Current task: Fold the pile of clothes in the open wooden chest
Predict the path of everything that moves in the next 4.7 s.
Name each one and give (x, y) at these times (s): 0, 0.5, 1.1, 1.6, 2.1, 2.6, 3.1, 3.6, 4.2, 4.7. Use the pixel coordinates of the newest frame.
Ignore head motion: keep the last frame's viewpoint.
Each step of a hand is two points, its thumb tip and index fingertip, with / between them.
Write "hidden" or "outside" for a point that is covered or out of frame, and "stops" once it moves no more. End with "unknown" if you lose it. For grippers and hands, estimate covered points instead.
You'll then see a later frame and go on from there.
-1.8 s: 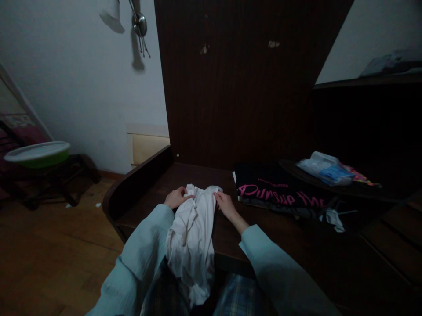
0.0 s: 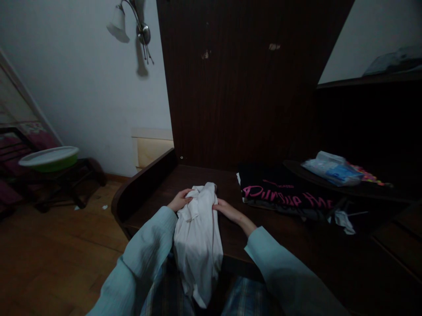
left hand: (193, 200)/(195, 193) (167, 181)/(168, 181) (175, 189)/(168, 179) (162, 190)/(167, 182) (173, 190)/(167, 182) (181, 196)/(176, 191) (164, 185)/(164, 182) (170, 187)/(172, 185) (176, 192)/(174, 194) unknown
right hand: (211, 208)/(208, 206) (234, 184)/(235, 184) (215, 199)/(217, 183) (222, 198)/(216, 192) (220, 201)/(222, 198) (221, 200)/(223, 198) (228, 194)/(226, 187) (214, 202)/(211, 194) (211, 196)/(221, 188) (215, 195)/(220, 187)

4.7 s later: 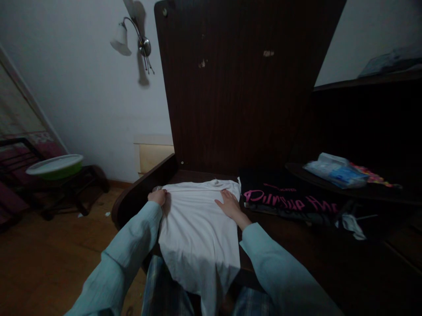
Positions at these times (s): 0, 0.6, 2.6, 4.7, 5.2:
right hand: (216, 200)/(222, 192) (216, 208)/(217, 199) (228, 200)/(228, 199) (227, 214)/(228, 216) (257, 179)/(258, 175)

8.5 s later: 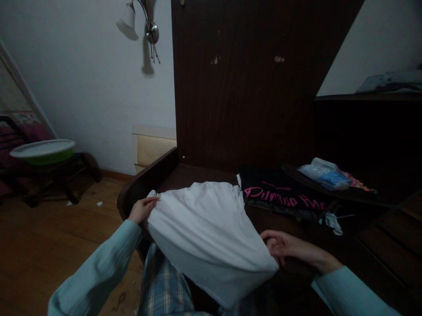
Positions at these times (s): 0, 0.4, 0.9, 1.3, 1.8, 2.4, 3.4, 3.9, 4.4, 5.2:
white T-shirt: (210, 239) (205, 236) (204, 237) (205, 238) (204, 236) (205, 238) (206, 238) (203, 236) stops
left hand: (157, 202)/(158, 201) (173, 198)/(173, 189) (186, 196)/(187, 189) (189, 197)/(188, 196) (191, 195)/(188, 198) (184, 196)/(189, 196) (195, 200)/(192, 200) (192, 181)/(187, 181) (191, 181)/(187, 178) (185, 190)/(180, 184)
right hand: (269, 251)/(259, 242) (228, 207)/(226, 205) (216, 193)/(215, 182) (222, 192)/(219, 189) (224, 191)/(221, 188) (225, 192)/(221, 188) (224, 193)/(222, 191) (224, 193)/(222, 191) (221, 189)/(220, 187) (222, 192)/(219, 187)

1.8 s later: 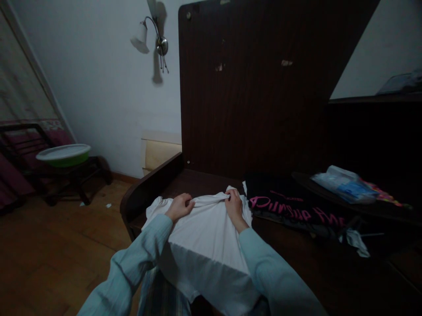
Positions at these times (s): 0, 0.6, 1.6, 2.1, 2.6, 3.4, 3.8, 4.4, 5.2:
left hand: (194, 203)/(191, 205) (187, 203)/(192, 203) (198, 208)/(195, 208) (195, 188)/(190, 187) (194, 187)/(191, 185) (188, 196)/(184, 190) (190, 198)/(192, 196) (171, 192)/(171, 192) (189, 201)/(192, 198)
right hand: (229, 199)/(225, 196) (230, 200)/(226, 196) (229, 201)/(227, 199) (229, 201)/(226, 199) (226, 197)/(224, 195) (227, 200)/(224, 194) (216, 201)/(221, 190) (214, 205)/(214, 197) (217, 203)/(218, 196)

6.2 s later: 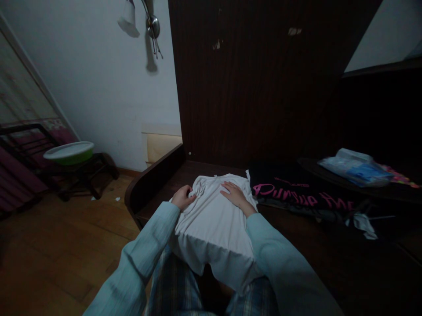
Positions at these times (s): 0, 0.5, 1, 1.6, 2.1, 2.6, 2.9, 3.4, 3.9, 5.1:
left hand: (194, 196)/(192, 194) (194, 193)/(194, 191) (176, 180)/(180, 176) (211, 209)/(207, 197) (182, 190)/(185, 187) (182, 196)/(182, 193) (174, 179)/(173, 176) (194, 200)/(192, 190) (187, 192)/(186, 184) (183, 190)/(186, 189)
right hand: (221, 192)/(221, 186) (221, 192)/(221, 186) (222, 195)/(221, 189) (229, 199)/(231, 195) (207, 203)/(204, 195) (207, 202)/(205, 195) (207, 203)/(204, 195) (219, 190)/(215, 188) (212, 198)/(214, 190) (219, 186)/(215, 181)

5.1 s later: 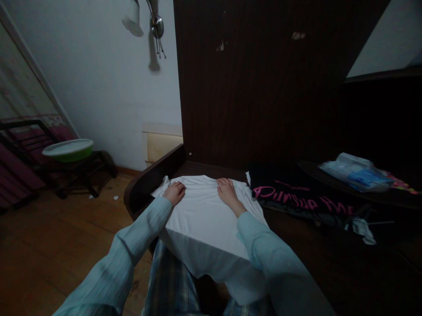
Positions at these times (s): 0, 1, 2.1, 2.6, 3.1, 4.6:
left hand: (183, 191)/(186, 189) (185, 192)/(187, 190) (182, 190)/(182, 186) (174, 197)/(173, 197) (178, 183)/(177, 181) (181, 194)/(189, 193)
right hand: (219, 187)/(215, 183) (213, 191)/(215, 184) (206, 198)/(209, 188) (211, 195)/(215, 186) unknown

